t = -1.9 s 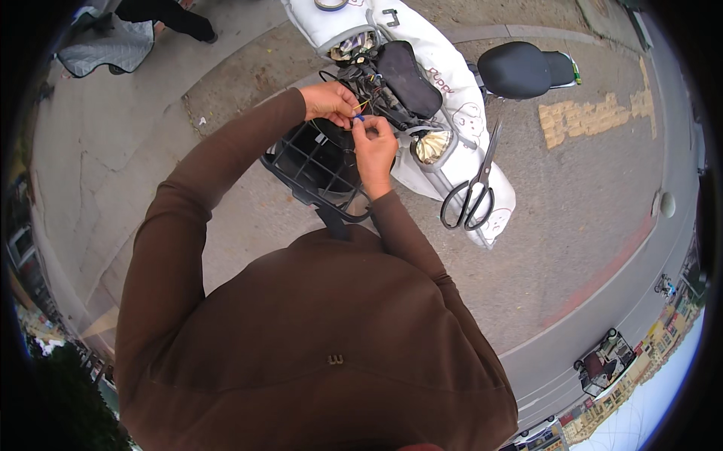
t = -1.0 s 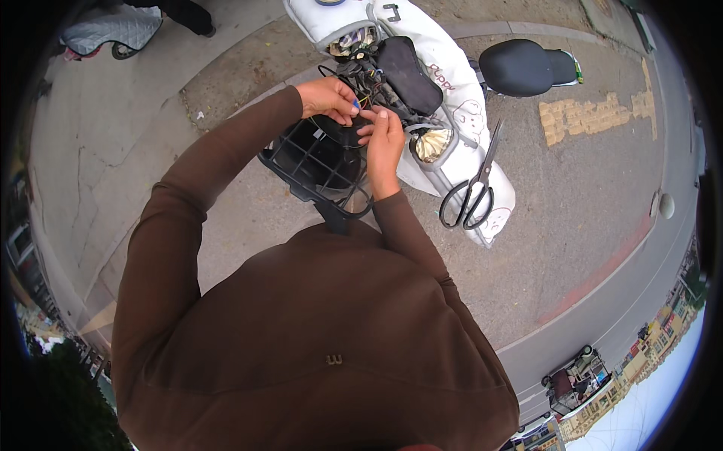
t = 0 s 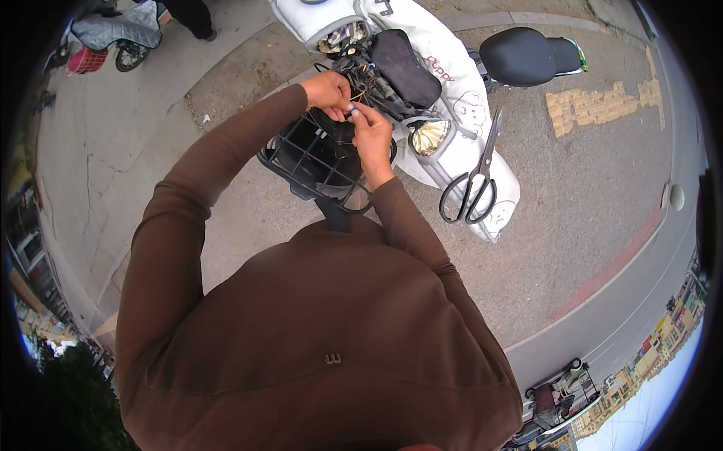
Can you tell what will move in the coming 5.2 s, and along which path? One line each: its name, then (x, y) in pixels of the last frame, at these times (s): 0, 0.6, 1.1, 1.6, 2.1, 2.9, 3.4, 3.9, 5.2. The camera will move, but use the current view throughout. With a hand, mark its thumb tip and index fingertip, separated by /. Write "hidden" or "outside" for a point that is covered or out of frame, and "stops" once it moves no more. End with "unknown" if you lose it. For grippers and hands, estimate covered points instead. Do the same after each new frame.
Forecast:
roll of blue tape: (313, 1) (313, 1) (313, 1) (313, 1) (313, 1) (313, 1) (313, 15) (320, 114) (311, 119)
left hand: (350, 106)/(346, 102) (353, 110)/(354, 114) (355, 112)/(353, 109) (353, 107)/(353, 111) (353, 104)/(351, 104) (366, 111)/(363, 111) (358, 100)/(356, 102) (296, 118)/(315, 112) (317, 147)/(316, 136)
right hand: (353, 110)/(352, 105) (360, 109)/(365, 111) (371, 118)/(366, 113) (365, 121)/(360, 113) (361, 117)/(359, 110) (333, 16)/outside (334, 23)/(323, 27) (350, 107)/(327, 120) (336, 144)/(336, 134)

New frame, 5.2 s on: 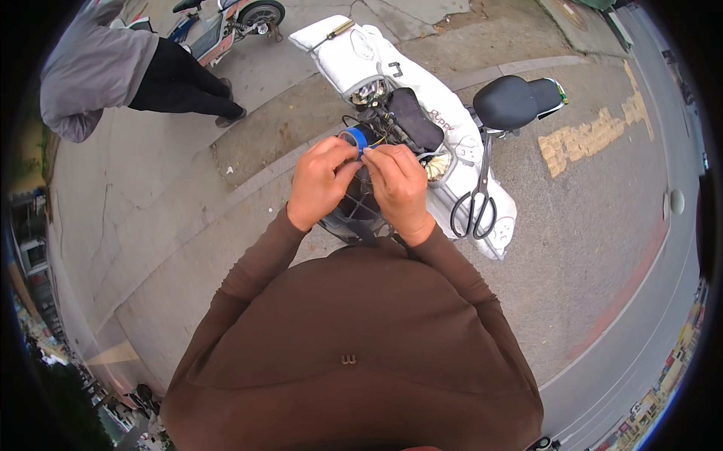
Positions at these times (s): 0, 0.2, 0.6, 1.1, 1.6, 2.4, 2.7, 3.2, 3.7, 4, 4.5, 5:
roll of blue tape: (354, 141) (356, 141) (351, 148) (351, 165) (350, 166) (337, 179) (336, 187) (343, 178) (343, 228) (284, 179) (345, 57) (344, 52)
strip of blue tape: hidden hidden hidden hidden hidden hidden hidden hidden hidden hidden (403, 155) (378, 157)
left hand: (356, 165)/(355, 156) (355, 164)/(355, 156) (357, 170)/(355, 160) (353, 183)/(354, 175) (353, 183)/(352, 176) (349, 189)/(350, 162) (349, 198)/(354, 175) (353, 180)/(351, 180) (359, 248)/(361, 246) (290, 168)/(296, 171) (356, 65)/(357, 49) (364, 178)/(370, 168)
right hand: (370, 161)/(372, 150) (367, 162)/(373, 156) (368, 162)/(371, 155) (368, 175)/(373, 170) (365, 175)/(368, 167) (367, 182)/(371, 180) (382, 188)/(380, 186) (405, 175)/(404, 167) (376, 255)/(387, 250) (513, 222)/(504, 241) (438, 146)/(402, 141) (415, 145)/(373, 149)

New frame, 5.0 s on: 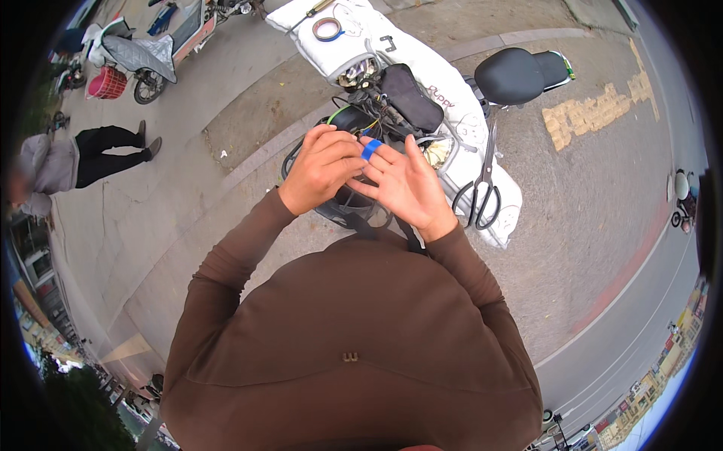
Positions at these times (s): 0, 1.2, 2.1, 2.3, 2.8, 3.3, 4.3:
strip of blue tape: (371, 149) (366, 169) (368, 134) stops
left hand: (356, 171)/(362, 161) (353, 160)/(360, 160) (360, 130)/(362, 132) (360, 131)/(362, 131) (360, 130)/(361, 129) (359, 131)/(364, 126) (362, 134)/(363, 132)
right hand: (412, 134)/(365, 140) (372, 170)/(373, 171) (370, 142)/(374, 139) (367, 138)/(371, 140) (367, 136)/(371, 139) (366, 133)/(363, 138) (366, 136)/(365, 139)

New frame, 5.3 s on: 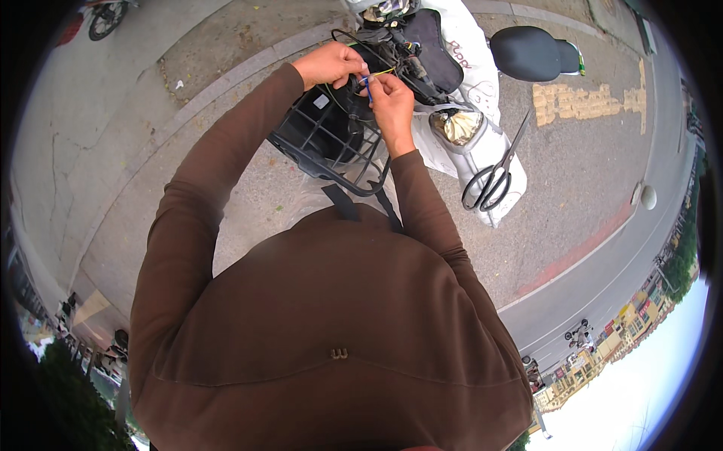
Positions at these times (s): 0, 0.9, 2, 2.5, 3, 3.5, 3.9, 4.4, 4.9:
strip of blue tape: (367, 83) hidden (365, 66) (365, 67) (364, 75) (359, 75) (357, 77) stops
right hand: (371, 78)/(365, 83) (365, 88)/(363, 89) (374, 83)/(370, 78) (368, 80)/(369, 65) (372, 74)/(367, 66) (363, 78)/(364, 73) (363, 76)/(361, 69) (370, 78)/(365, 76) (358, 88)/(357, 91)

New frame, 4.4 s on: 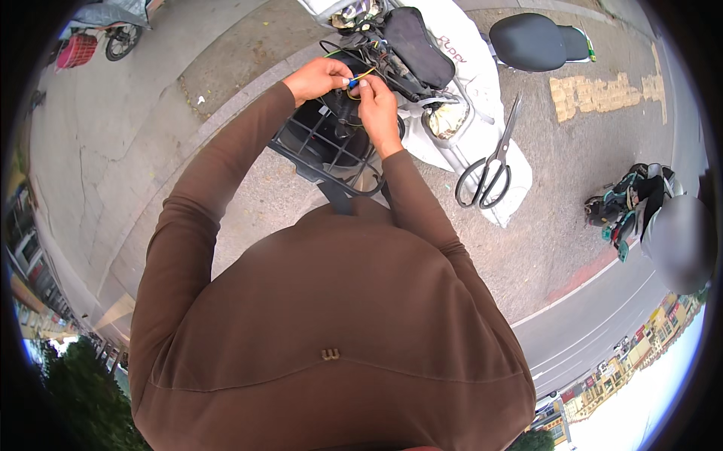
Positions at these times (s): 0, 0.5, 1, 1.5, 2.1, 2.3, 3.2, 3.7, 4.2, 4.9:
right hand: (360, 83)/(357, 82) (349, 94)/(350, 96) (348, 77)/(345, 82) (363, 82)/(364, 82) (362, 83)/(362, 71) (361, 84)/(361, 74) (366, 84)/(363, 84) (359, 87)/(360, 80) (356, 89)/(364, 85) (368, 132)/(367, 121)

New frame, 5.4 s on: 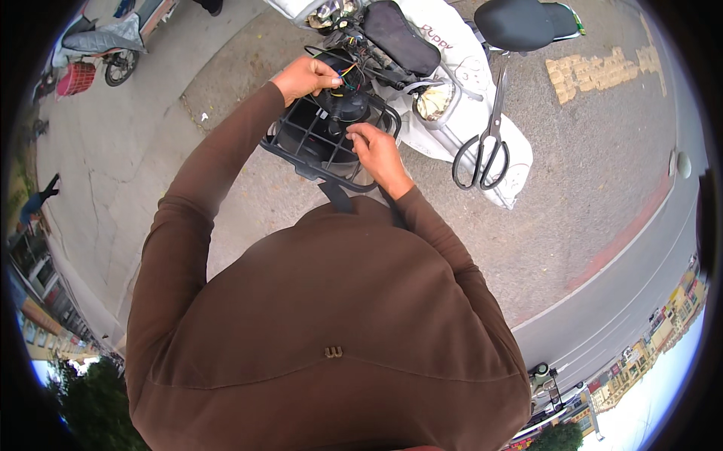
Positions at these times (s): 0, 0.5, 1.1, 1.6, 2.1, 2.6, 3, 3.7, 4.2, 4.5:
black-handled scissors: (490, 138) (490, 138) (490, 138) (490, 138) (490, 138) (490, 138) (489, 139) (543, 20) (532, 7) (532, 7)
black and green headlight housing: (340, 86) (340, 86) (343, 88) (319, 97) (307, 98) (309, 85) (312, 88) (315, 106) (325, 102) (319, 98)
yellow wires with blue taped joint: (346, 73) (344, 75) (349, 72) (343, 80) (340, 80) (332, 71) (332, 74) (316, 89) (325, 89) (323, 83)
left hand: (339, 82)/(338, 84) (337, 79)/(339, 79) (341, 87)/(337, 84) (281, 101)/(282, 89) (286, 97)/(295, 83) (271, 89)/(294, 71) (272, 97)/(294, 78) (270, 128)/(282, 107) (282, 133)/(291, 111) (283, 124)/(297, 101)
right hand: (356, 137)/(351, 131) (362, 137)/(356, 132) (353, 105)/(366, 95) (347, 109)/(347, 106) (343, 111)/(333, 107) (369, 87)/(380, 62) (470, 158)/(504, 128) (537, 30)/(543, 20) (459, 17)/(454, 6) (363, 74)/(339, 40)

